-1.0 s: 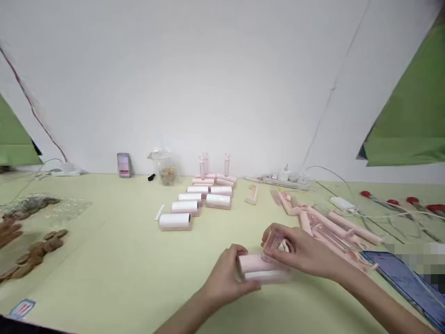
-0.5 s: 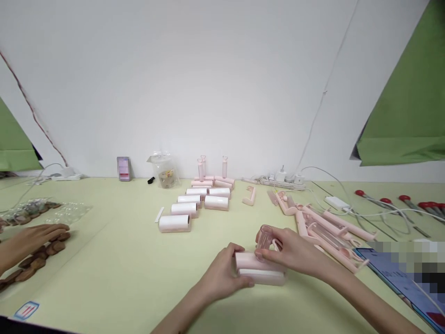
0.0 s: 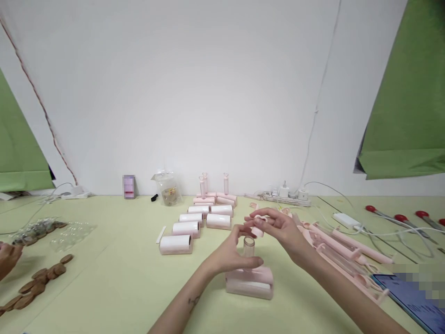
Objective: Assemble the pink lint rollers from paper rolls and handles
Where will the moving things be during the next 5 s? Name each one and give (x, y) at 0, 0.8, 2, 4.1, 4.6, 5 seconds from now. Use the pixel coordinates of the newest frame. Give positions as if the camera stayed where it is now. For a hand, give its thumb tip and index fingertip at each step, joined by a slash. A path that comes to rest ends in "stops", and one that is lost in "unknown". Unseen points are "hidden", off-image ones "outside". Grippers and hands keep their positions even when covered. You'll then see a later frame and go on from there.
pink lint roller head: (250, 282) (250, 285) (257, 271) hidden (248, 199) (231, 195)
translucent pink handle tube: (248, 249) (249, 250) hidden hidden (251, 181) (230, 184)
pink heart-loop handle cap: (259, 224) (247, 231) (250, 230) (251, 241) (256, 165) (231, 175)
left hand: (258, 264)/(253, 235) (252, 259)/(258, 258) unknown
right hand: (254, 219)/(251, 218) (241, 230)/(236, 235) (234, 233)/(232, 255) (241, 254)/(234, 243) (248, 171)/(248, 173) (228, 174)/(229, 172)

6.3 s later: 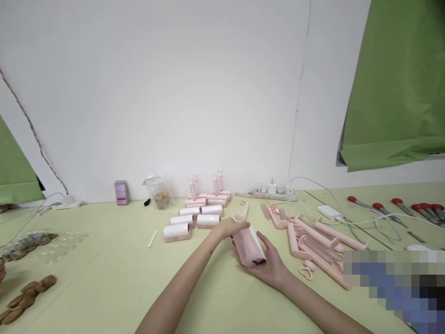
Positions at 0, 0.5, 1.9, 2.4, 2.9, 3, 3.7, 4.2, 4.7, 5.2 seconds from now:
white paper roll: (250, 248) (263, 241) (247, 277) (236, 254) (242, 260) (244, 259) (224, 256) (217, 244) (235, 252) (225, 260)
translucent roller cover: (248, 244) (224, 242) (218, 243) stops
pink roller frame: (245, 211) (245, 211) (245, 211) (245, 211) (245, 211) (245, 211) (245, 211) (254, 216) (244, 247) (238, 262)
round pink end cap: hidden (252, 238) (230, 248) (225, 243) hidden hidden hidden hidden hidden hidden
round pink end cap: hidden (256, 254) (239, 292) (240, 281) (241, 271) (244, 272) (222, 277) (221, 258) hidden hidden
left hand: (250, 224)/(239, 232) (216, 230)/(211, 226) (232, 254)/(235, 239) (232, 258)/(233, 239) (242, 278)/(240, 259) (243, 281)/(241, 267) (221, 231)/(227, 233) (209, 226)/(213, 228) (226, 233)/(226, 230) (241, 257)/(227, 233)
right hand: (256, 231)/(241, 237) (261, 229)/(249, 227) (240, 250)/(231, 264) (249, 238)/(238, 237) (244, 261)/(239, 232) (242, 270)/(240, 230) (234, 208)/(236, 200) (251, 210)/(246, 213) (238, 238)/(237, 232) (245, 242)/(236, 239)

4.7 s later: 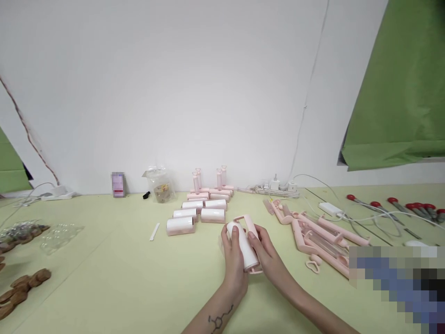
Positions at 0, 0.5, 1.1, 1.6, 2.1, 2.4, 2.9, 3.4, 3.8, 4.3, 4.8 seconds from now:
white paper roll: (243, 246) (235, 254) (249, 287) (245, 278) (258, 250) (245, 254) (247, 272) stops
translucent roller cover: (237, 236) (237, 236) (237, 236) (237, 236) (233, 243) (247, 268) (242, 276) (241, 273) (241, 273) (242, 273) (244, 276)
pink roller frame: (254, 241) (248, 256) (264, 294) (260, 282) (270, 245) (244, 239) (247, 260) stops
translucent pink handle tube: (268, 206) (268, 206) (268, 206) (268, 206) (268, 206) (268, 206) (268, 206) (268, 206) (266, 207) (243, 228) (242, 239)
left hand: (236, 227)/(234, 224) (254, 251)/(236, 227) (253, 316)/(258, 279) (251, 307)/(253, 259) (242, 266)/(225, 224) (234, 279)/(232, 252) (232, 284)/(231, 255) (231, 284)/(227, 243) (231, 286)/(226, 241) (233, 284)/(231, 255) (234, 284)/(232, 255)
right hand: (250, 231)/(247, 226) (258, 236)/(247, 233) (273, 294)/(262, 286) (267, 280)/(265, 272) (267, 235)/(257, 226) (239, 239)/(234, 230) (252, 206)/(252, 205) (269, 200)/(269, 197) (264, 201)/(264, 197) (246, 229)/(246, 223) (246, 244)/(250, 241)

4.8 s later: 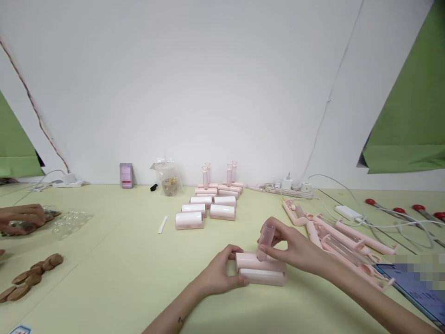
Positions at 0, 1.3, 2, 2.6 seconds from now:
translucent pink handle tube: (266, 241) (271, 246) (276, 241) (270, 243)
pink heart-loop handle cap: (330, 271) (330, 271) (321, 267) (268, 224)
left hand: (247, 285)/(243, 254) (246, 281)/(245, 253) (294, 250)/(276, 222) (279, 245)/(269, 245)
right hand: (262, 245)/(266, 242) (276, 256)/(257, 256) (326, 266)/(318, 269) (266, 229)/(258, 229)

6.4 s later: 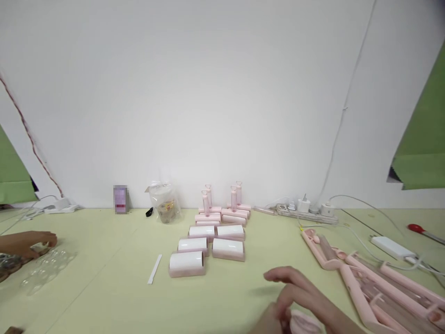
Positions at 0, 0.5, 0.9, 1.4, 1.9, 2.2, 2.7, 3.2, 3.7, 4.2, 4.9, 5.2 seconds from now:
white paper roll: hidden (274, 239) (263, 224) stops
translucent roller cover: hidden (274, 243) (263, 227) (263, 231) stops
pink roller frame: hidden (274, 230) (263, 217) stops
translucent pink handle tube: hidden (274, 218) (263, 207) stops
pink heart-loop handle cap: hidden (274, 203) (265, 195) stops
white paper roll: (186, 262) (186, 262) (186, 262) (188, 262) (217, 290) (299, 319) (310, 309) (321, 328) outside outside (291, 328) (273, 307)
translucent roller cover: (187, 272) (187, 272) (187, 272) (189, 273) (218, 303) (298, 317) (275, 295) (270, 314) stops
round pink end cap: hidden hidden hidden hidden hidden hidden hidden (298, 325) (276, 299) (288, 320) (272, 316) (242, 298)
round pink end cap: hidden hidden hidden hidden hidden hidden outside outside hidden hidden outside (315, 311)

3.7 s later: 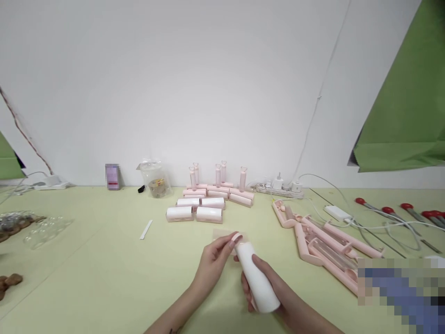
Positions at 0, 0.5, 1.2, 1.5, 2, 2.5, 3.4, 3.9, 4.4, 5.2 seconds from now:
white paper roll: (257, 277) (259, 284) (245, 255) (234, 242) (244, 256) (245, 255) (220, 259) (224, 262) (223, 266) (241, 280)
pink roller frame: (281, 215) (281, 215) (281, 215) (281, 215) (281, 215) (281, 215) (259, 238) (239, 259) (238, 268) (251, 292)
round pink end cap: (237, 238) (242, 247) (231, 245) (212, 236) hidden hidden hidden hidden hidden hidden
round pink end cap: hidden hidden (263, 268) (266, 247) (265, 256) (265, 261) (224, 285) (231, 287) hidden hidden
left hand: (234, 243)/(240, 235) (245, 262)/(250, 245) (237, 260)/(234, 243) (219, 237)/(216, 233) (230, 248)/(234, 248) (226, 244)/(229, 246) (211, 232)/(221, 241) (213, 236)/(221, 238) (242, 261)/(229, 234) (253, 320)/(249, 276)
right hand: (252, 253)/(239, 260) (249, 257)/(244, 282) (263, 244)/(253, 238) (266, 239)/(265, 227) (273, 240)/(267, 221) (264, 252)/(254, 243) unknown

